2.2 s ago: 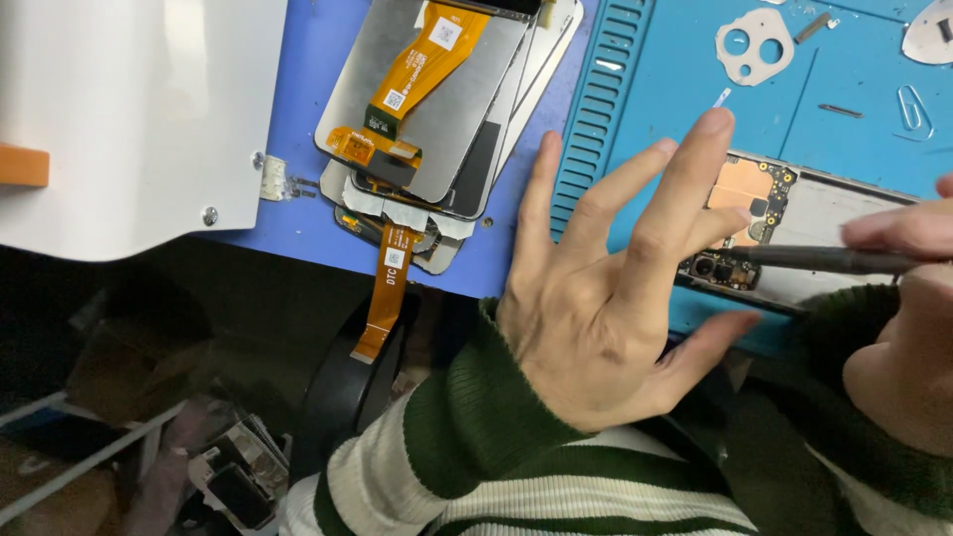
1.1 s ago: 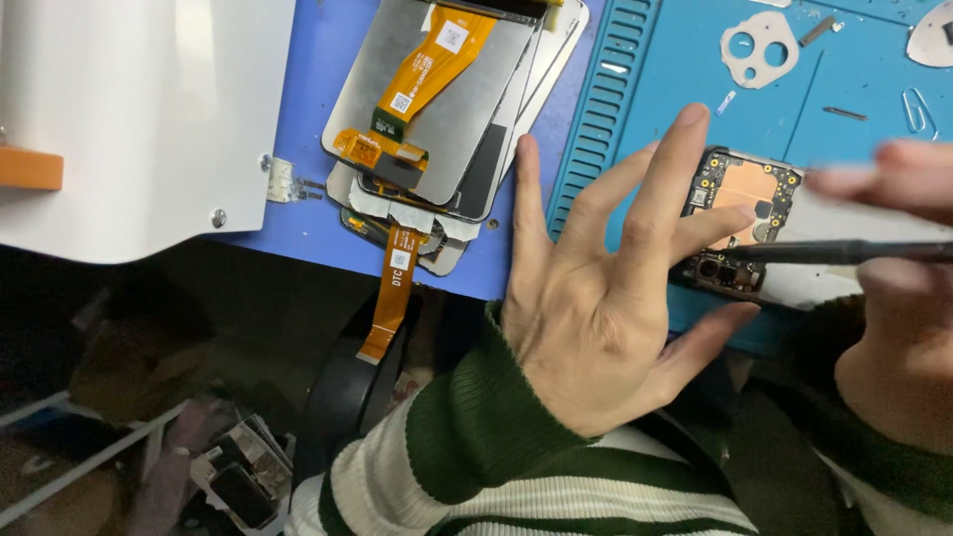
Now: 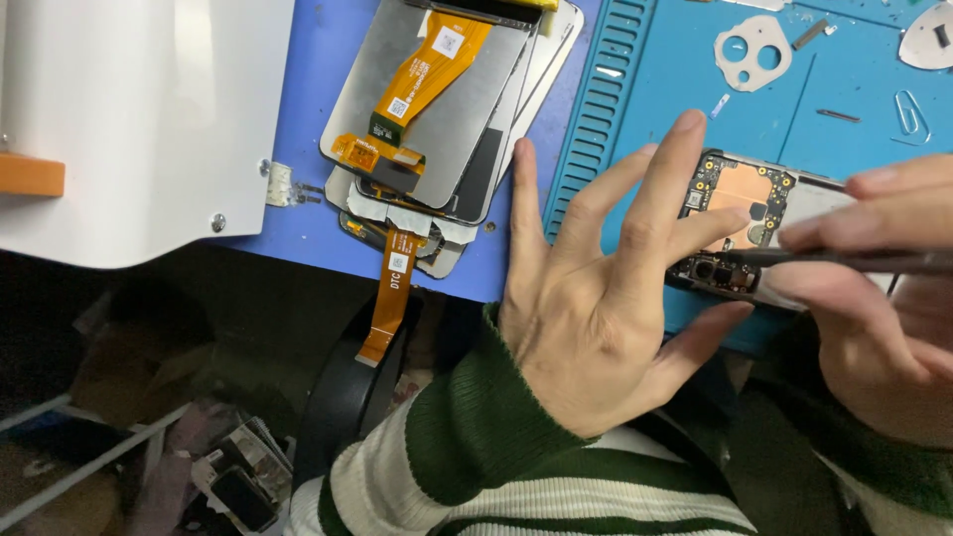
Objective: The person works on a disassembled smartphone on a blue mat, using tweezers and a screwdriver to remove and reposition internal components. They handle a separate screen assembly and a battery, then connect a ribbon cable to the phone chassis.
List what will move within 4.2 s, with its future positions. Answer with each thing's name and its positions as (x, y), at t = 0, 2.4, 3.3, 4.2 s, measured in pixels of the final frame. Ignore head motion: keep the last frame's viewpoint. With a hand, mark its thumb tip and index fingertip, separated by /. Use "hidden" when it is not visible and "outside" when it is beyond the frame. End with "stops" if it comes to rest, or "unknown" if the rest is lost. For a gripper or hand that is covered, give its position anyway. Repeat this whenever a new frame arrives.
dark precision screwdriver: (841, 261) outside hidden hidden
left hand: (756, 290)/(720, 168) (815, 347)/(801, 236) (829, 354)/(824, 218) (846, 317)/(820, 222)
right hand: (798, 239)/(816, 218) outside outside outside

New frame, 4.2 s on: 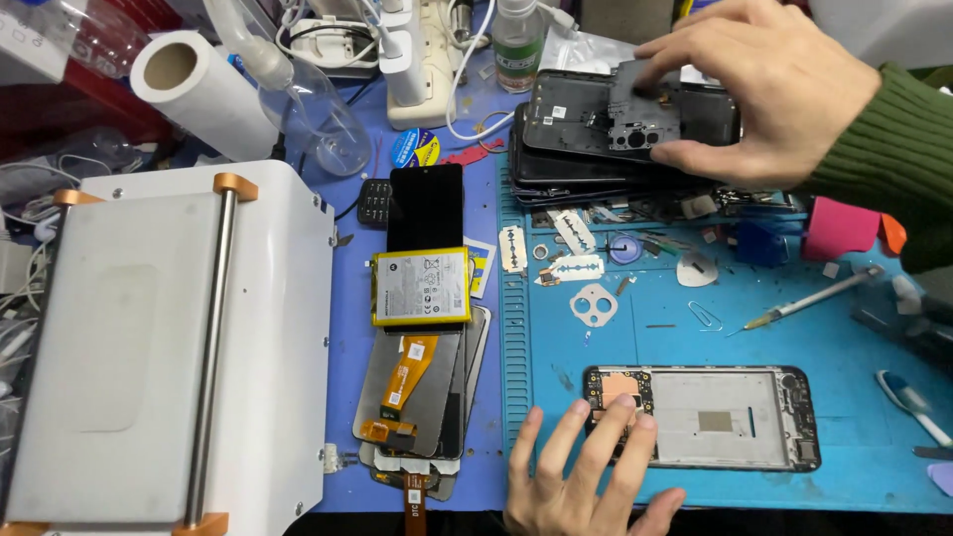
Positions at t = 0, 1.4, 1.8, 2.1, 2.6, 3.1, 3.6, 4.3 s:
thin black antenna cable: hidden hidden (638, 94) (811, 172) (768, 460) (743, 468) (723, 450) (727, 455)
left hand: (683, 490)/(650, 420) (679, 482)/(651, 413) (685, 492)/(647, 415) (690, 512)/(646, 425) (703, 497)/(684, 460) (712, 474)/(699, 496) (711, 467)/(701, 475) (710, 468)/(704, 458)
right hand: (672, 155)/(655, 79) (597, 81)/(609, 67) (642, 74)/(647, 64) (797, 198)/(782, 186) (782, 470)/(794, 476) (753, 482)/(742, 460) (759, 457)/(738, 437) (745, 453)/(747, 447)

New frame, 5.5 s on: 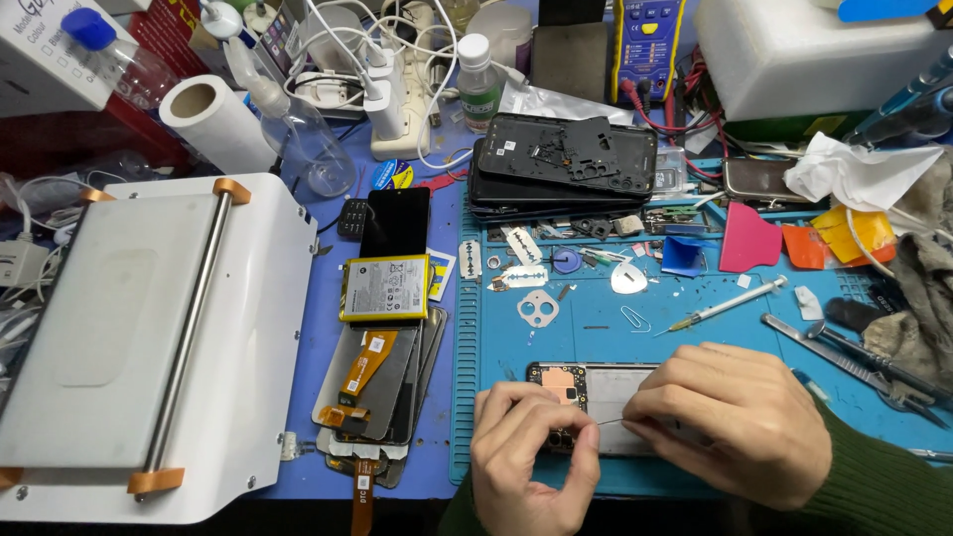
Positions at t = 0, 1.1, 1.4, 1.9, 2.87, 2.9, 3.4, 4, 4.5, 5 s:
thin black antenna cable: (615, 420) (633, 406) (653, 416) (604, 406) stops
open smartphone chassis: (622, 400) (622, 400) (622, 400) (605, 441) stops
left hand: (590, 425)/(585, 431) (573, 463)/(548, 418) (562, 457)/(550, 414) (551, 441)/(549, 414) (552, 441)/(553, 410) (553, 443)/(553, 410) (560, 449)/(556, 411) (561, 445)/(557, 409) (553, 437)/(556, 413) (555, 437)/(557, 416)
right hand: (629, 422)/(633, 416) (669, 410)/(682, 431) (661, 419)/(689, 451) (645, 418)/(672, 448) (659, 426)/(674, 443) (658, 425)/(673, 443) (656, 427)/(672, 446) (652, 426)/(670, 447) (643, 426)/(670, 457) (642, 424)/(665, 453)

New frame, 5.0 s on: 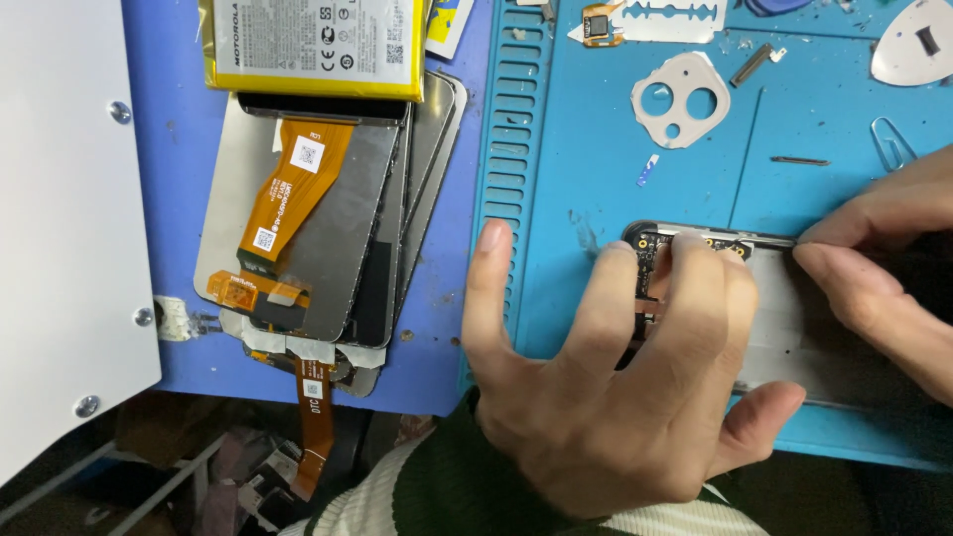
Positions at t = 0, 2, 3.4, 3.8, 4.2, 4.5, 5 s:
thin black antenna cable: (780, 246) (848, 261) (813, 254) (846, 252) (784, 248) (775, 248) (738, 248)
open smartphone chassis: (780, 317) (810, 330) (809, 323) (872, 328) (804, 322) stops
left hand: (799, 396)/(716, 267) (813, 391)/(752, 273) outside outside outside outside outside
right hand: (802, 254)/(816, 298) (952, 340)/(906, 241) outside outside outside outside outside

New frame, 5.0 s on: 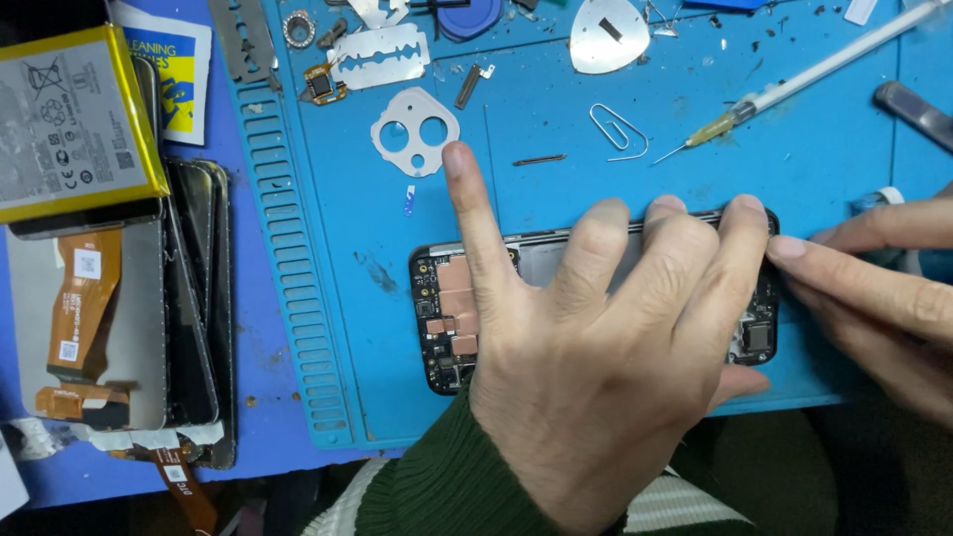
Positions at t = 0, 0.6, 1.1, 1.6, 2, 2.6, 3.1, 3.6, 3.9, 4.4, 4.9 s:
left hand: (760, 393)/(734, 199) (764, 384)/(730, 194) (769, 380)/(726, 196) (771, 379)/(725, 195) (773, 371)/(727, 195) (779, 357)/(731, 195) (774, 275)/(730, 195) (732, 241)/(731, 199) (747, 252)/(733, 200) (760, 269)/(733, 198) (769, 370)/(728, 195)
right hand: (830, 296)/(778, 235) (831, 289)/(793, 234) (825, 290)/(784, 241) (823, 300)/(782, 247) (804, 298)/(779, 247) (802, 289)/(785, 247) (827, 283)/(800, 238) (830, 290)/(799, 243) (827, 293)/(796, 247) (822, 289)/(786, 244) (815, 283)/(785, 240)

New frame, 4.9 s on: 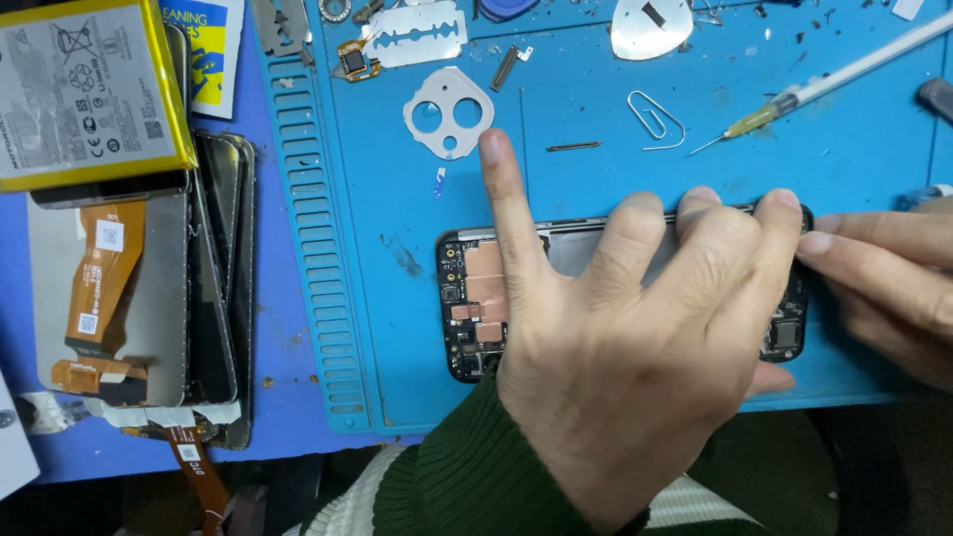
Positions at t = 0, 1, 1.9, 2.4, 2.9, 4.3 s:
thin black antenna cable: (591, 226) (598, 223) (644, 229) stops
open smartphone chassis: (622, 292) (634, 295) (641, 302) (640, 305) (642, 307) (655, 303)
left hand: (797, 372)/(769, 188) (794, 404)/(809, 200) (946, 453)/(826, 253) (931, 502)/(827, 245) (921, 491)/(824, 249) (944, 476)/(860, 257)
right hand: (840, 286)/(812, 241) (861, 287)/(812, 212) unknown

